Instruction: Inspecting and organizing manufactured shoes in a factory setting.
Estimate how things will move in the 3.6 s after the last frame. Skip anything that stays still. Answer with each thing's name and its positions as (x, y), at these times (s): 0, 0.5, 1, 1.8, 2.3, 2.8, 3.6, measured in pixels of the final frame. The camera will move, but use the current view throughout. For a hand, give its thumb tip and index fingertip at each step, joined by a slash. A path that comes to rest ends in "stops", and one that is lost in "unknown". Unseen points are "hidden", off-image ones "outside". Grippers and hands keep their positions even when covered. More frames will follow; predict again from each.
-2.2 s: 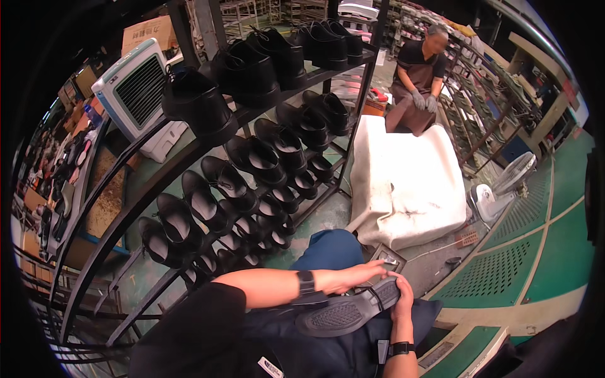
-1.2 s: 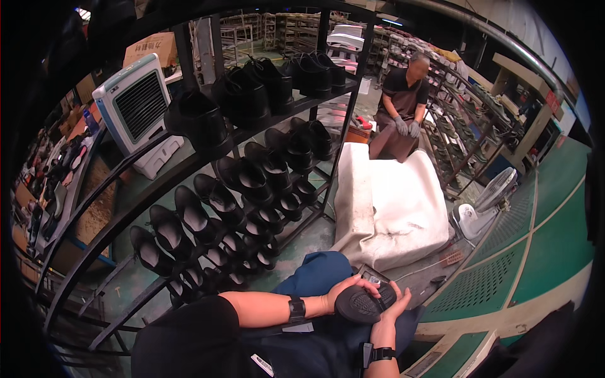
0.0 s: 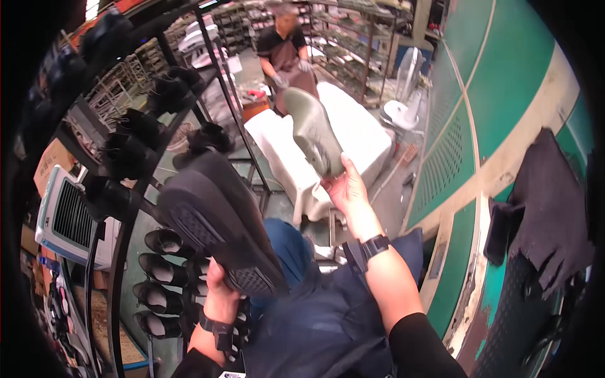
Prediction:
black leather shoe: (222, 227) (242, 226) (76, 290) (79, 287) stops
green shoe last: (314, 132) (281, 66) stops
black leather shoe: hidden hidden hidden (534, 284) hidden hidden (508, 349)
left hand: (208, 273)/(238, 232) (288, 285)/(263, 245) (98, 283)/(84, 291) (313, 239)/(322, 231) (347, 275)/(350, 266) (355, 281)/(352, 276) (432, 332)/(462, 286)
right hand: (335, 171)/(316, 172) (266, 232)/(258, 198) (255, 231)/(243, 224) (565, 286)/(571, 286) unknown

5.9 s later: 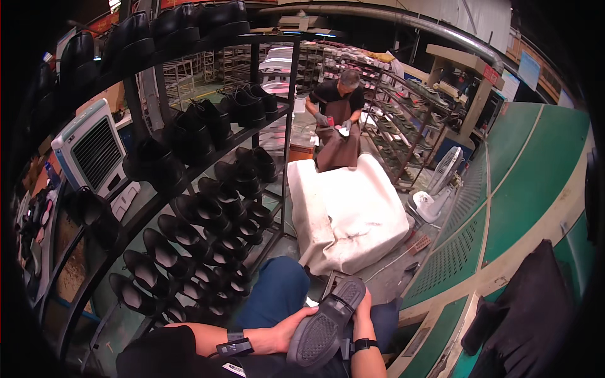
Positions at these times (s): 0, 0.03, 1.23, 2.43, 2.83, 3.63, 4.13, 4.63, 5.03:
black leather shoe: (327, 321) (329, 323) (265, 235) (133, 190) stops
left hand: (317, 308)/(332, 321) (317, 309)/(332, 322) (302, 309)/(288, 275) (285, 237)/(298, 211) (269, 174)/(263, 151) (246, 141)/(237, 130) stops
right hand: (362, 280)/(352, 279) (361, 283)/(351, 282) (291, 261)/(291, 228) (410, 317)/(407, 303) (396, 336)/(394, 320) (396, 337)/(394, 322) (392, 340)/(390, 325) stops

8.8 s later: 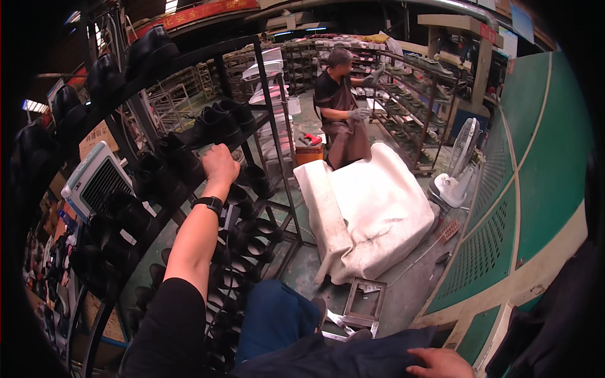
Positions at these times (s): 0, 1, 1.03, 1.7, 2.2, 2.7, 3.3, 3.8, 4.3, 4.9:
left hand: (231, 161)/(221, 152) (232, 161)/(221, 152) (232, 161)/(221, 152) (229, 162)/(219, 152) (228, 158)/(217, 149) (226, 157)/(215, 149) (228, 156)/(217, 148) (228, 158)/(218, 150) (223, 156)/(214, 148) (327, 216)/(322, 152)
right hand: (412, 370)/(414, 351) (412, 369)/(415, 351) (412, 370)/(414, 351) (410, 372)/(413, 353) (410, 371)/(413, 351) (410, 371)/(413, 353) (410, 370)/(412, 351) (409, 370)/(412, 349) (425, 343)/(451, 303) (498, 277)/(508, 241)

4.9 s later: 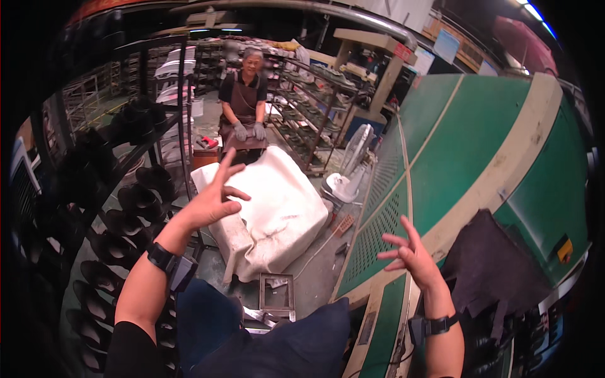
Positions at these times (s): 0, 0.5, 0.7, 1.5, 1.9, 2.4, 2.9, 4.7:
black leather shoe: hidden hidden hidden hidden hidden hidden outside (277, 342)
left hand: (243, 206)/(234, 150) (265, 245)/(261, 215) (260, 171)/(267, 168) (229, 285)/(224, 270) (230, 291)/(223, 261) (236, 245)/(231, 169) (199, 279)/(193, 261) (255, 328)/(268, 340)
right hand: (400, 247)/(405, 221) (370, 256)/(362, 238) (394, 199)/(378, 195) (347, 303)/(345, 293) (333, 333)/(333, 305) (305, 293)/(318, 223) (531, 361)/(530, 370) (297, 302)/(292, 298)

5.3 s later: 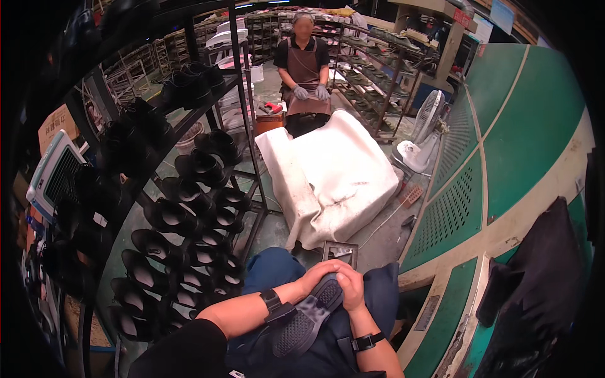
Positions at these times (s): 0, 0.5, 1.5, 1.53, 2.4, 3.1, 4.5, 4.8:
black leather shoe: (308, 316) (322, 293) (240, 223) (242, 228) (339, 249) (61, 273) hidden hidden
green shoe last: hidden hidden (347, 260) (349, 261) (298, 169) (298, 169) hidden hidden
black leather shoe: hidden hidden hidden hidden hidden hidden (497, 375) (505, 360)
left hand: (337, 264)/(348, 269) (315, 291)/(328, 295) (224, 265)/(265, 249) (216, 262)/(254, 247) (347, 312)/(336, 269) (93, 327)/(74, 328) (289, 262)/(284, 255) (289, 258)/(287, 252)
right hand: (342, 272)/(333, 268) (363, 246)/(342, 251) (374, 289)/(332, 286) (371, 286)/(331, 284) (348, 272)/(349, 248) (392, 318)/(383, 297) unknown

